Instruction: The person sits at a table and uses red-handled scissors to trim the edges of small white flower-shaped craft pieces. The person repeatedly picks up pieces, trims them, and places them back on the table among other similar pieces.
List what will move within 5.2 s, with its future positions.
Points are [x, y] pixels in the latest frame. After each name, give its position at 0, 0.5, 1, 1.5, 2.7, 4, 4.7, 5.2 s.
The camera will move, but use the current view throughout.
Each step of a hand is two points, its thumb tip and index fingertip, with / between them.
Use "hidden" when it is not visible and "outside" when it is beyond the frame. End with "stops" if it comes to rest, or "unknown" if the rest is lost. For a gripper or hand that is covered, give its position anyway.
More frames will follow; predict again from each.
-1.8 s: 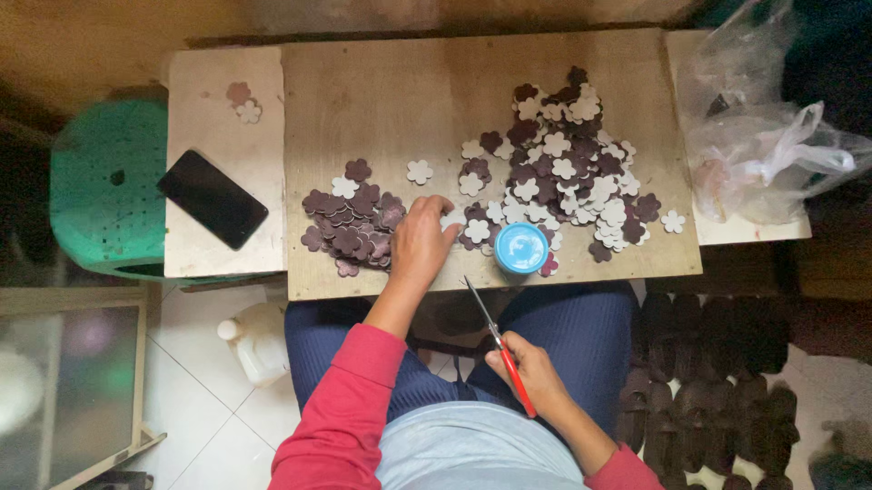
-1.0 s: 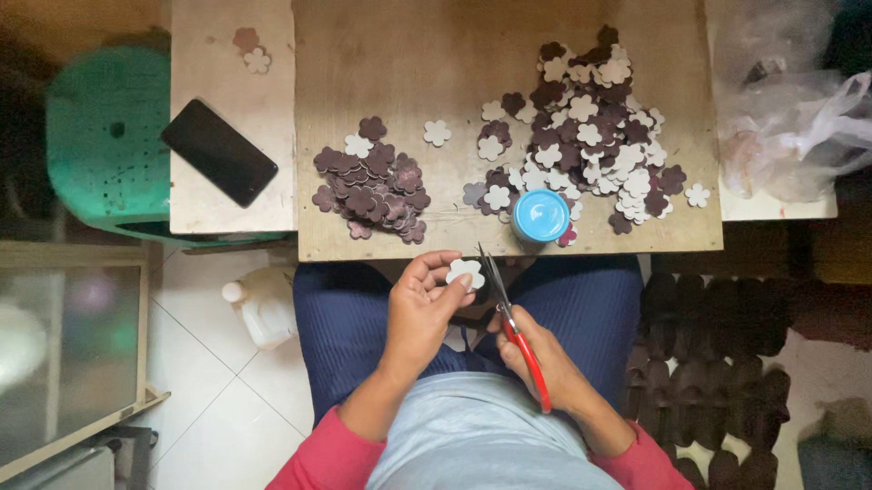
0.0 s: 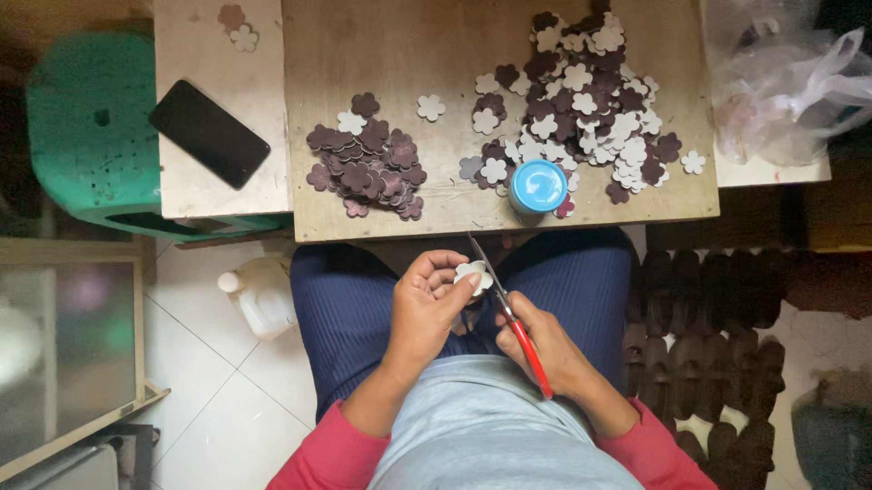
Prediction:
left hand: [473, 279]/[464, 260] [472, 280]/[465, 261] [468, 274]/[463, 256] [476, 280]/[471, 263] [468, 270]/[455, 245] [474, 274]/[465, 248] [469, 272]/[462, 250] [466, 271]/[463, 242]

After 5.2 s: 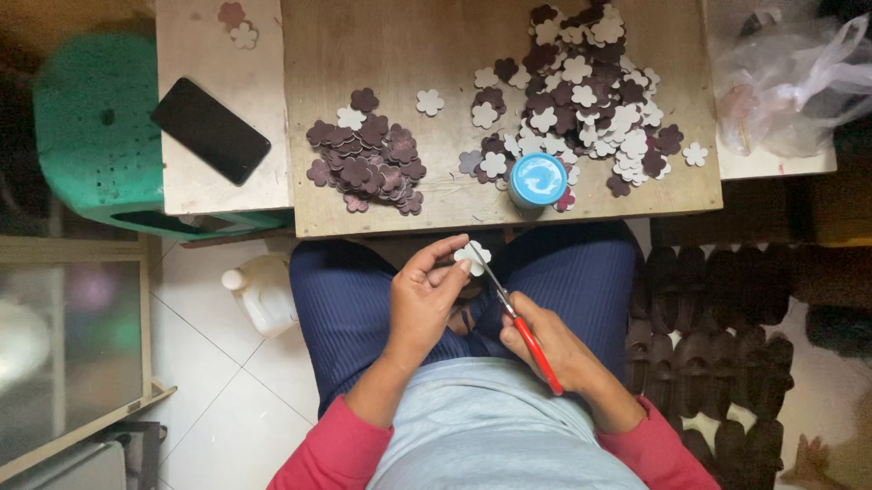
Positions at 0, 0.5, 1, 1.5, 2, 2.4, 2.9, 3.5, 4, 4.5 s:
white flower-shaped craft piece: [473, 257] [472, 256] [473, 257] [477, 261] [488, 268] [492, 273] [491, 273] [488, 270] [477, 268] [472, 269]
left hand: [467, 267]/[464, 237] [463, 262]/[448, 231] [464, 261]/[450, 232] [471, 267]/[461, 240] [486, 280]/[479, 264] [494, 281]/[487, 277] [493, 282]/[483, 281] [491, 279]/[480, 280] [478, 267]/[480, 262] [474, 267]/[475, 260]
right hand: [502, 332]/[512, 328] [500, 333]/[515, 329] [500, 334]/[500, 325] [501, 330]/[509, 325] [515, 328]/[493, 313] [510, 330]/[493, 287] [506, 330]/[502, 316] [500, 330]/[509, 320] [499, 327]/[501, 319] [498, 329]/[507, 323]

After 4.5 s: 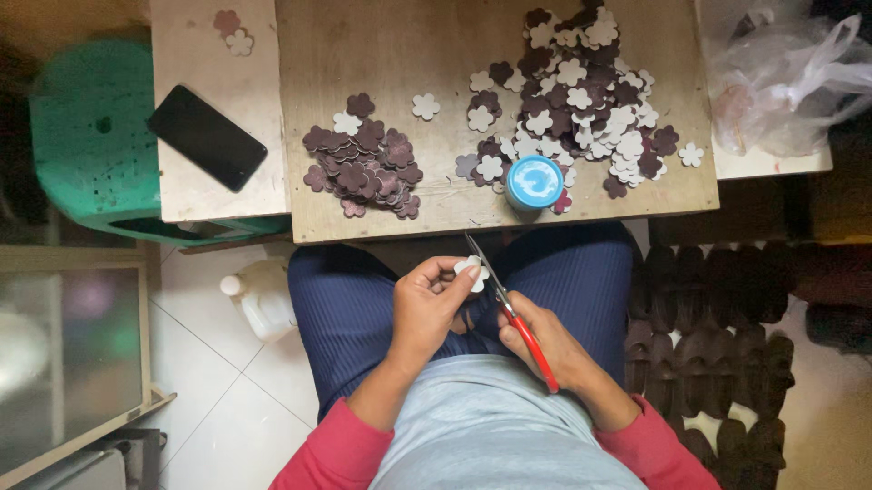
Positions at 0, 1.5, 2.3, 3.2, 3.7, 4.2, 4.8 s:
left hand: [472, 270]/[473, 263] [469, 269]/[468, 261] [465, 267]/[464, 251] [469, 270]/[459, 250] stops

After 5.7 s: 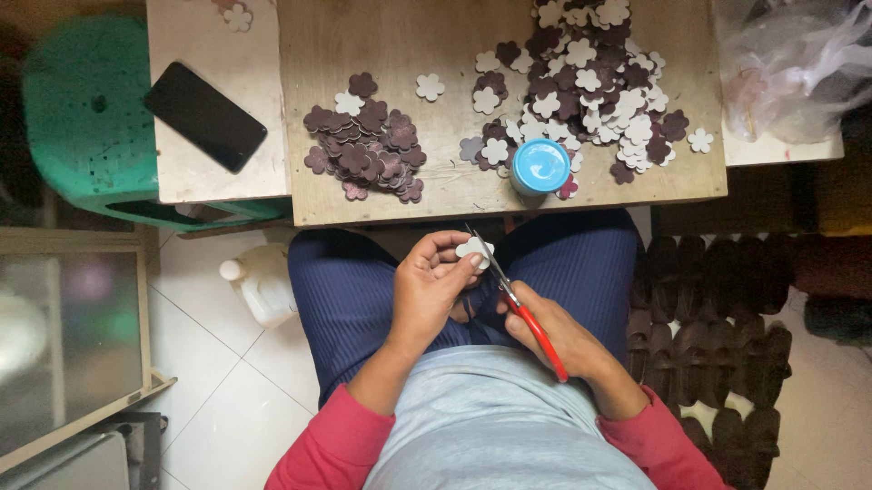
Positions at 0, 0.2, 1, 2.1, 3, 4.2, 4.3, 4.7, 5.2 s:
left hand: [474, 258]/[469, 237] [474, 258]/[468, 238] [471, 256]/[467, 242] [486, 264]/[482, 256] [474, 256]/[472, 243] [471, 255]/[465, 238] stops
right hand: [503, 320]/[504, 309] [503, 319]/[506, 311] [505, 318]/[507, 312] [502, 314]/[504, 300] [499, 317]/[502, 309] [494, 322]/[519, 298] [492, 318]/[522, 287] [486, 315]/[528, 276] [488, 316]/[528, 284]

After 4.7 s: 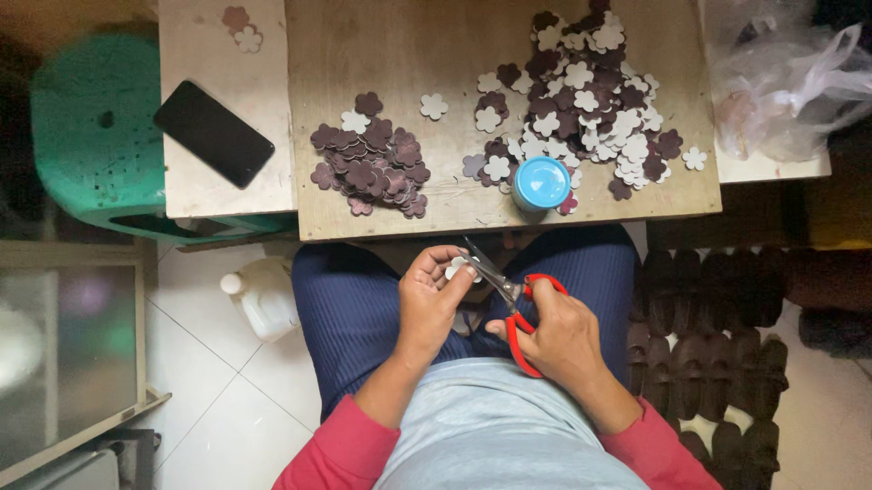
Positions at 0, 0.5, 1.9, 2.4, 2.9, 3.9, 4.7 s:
left hand: [469, 270]/[463, 254] [470, 268]/[463, 254] [462, 263]/[459, 234] [467, 269]/[458, 251] stops
right hand: [487, 329]/[529, 290] [489, 329]/[529, 297] [508, 326]/[515, 309] [503, 330]/[512, 329] [504, 330]/[515, 330] [507, 333]/[527, 334] [504, 333]/[505, 321]

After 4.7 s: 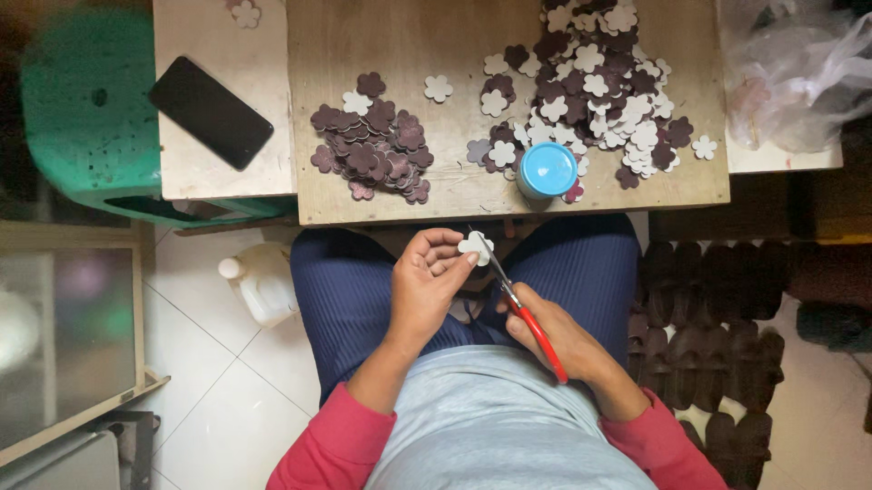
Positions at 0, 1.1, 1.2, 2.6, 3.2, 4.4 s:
red-handled scissors: [515, 299] [514, 299] [513, 299] [517, 298] [522, 296] [510, 263]
white flower-shaped craft piece: [476, 248] [482, 252] [482, 253] [495, 265] [493, 262] [462, 246]
left hand: [473, 256]/[460, 237] [475, 260]/[468, 241] [477, 260]/[471, 243] [496, 271]/[495, 277] [490, 266]/[490, 267] [462, 247]/[461, 230]
right hand: [505, 322]/[506, 310] [504, 321]/[505, 310] [504, 320]/[507, 313] [510, 321]/[502, 304] [507, 311]/[516, 308] [505, 286]/[488, 276]

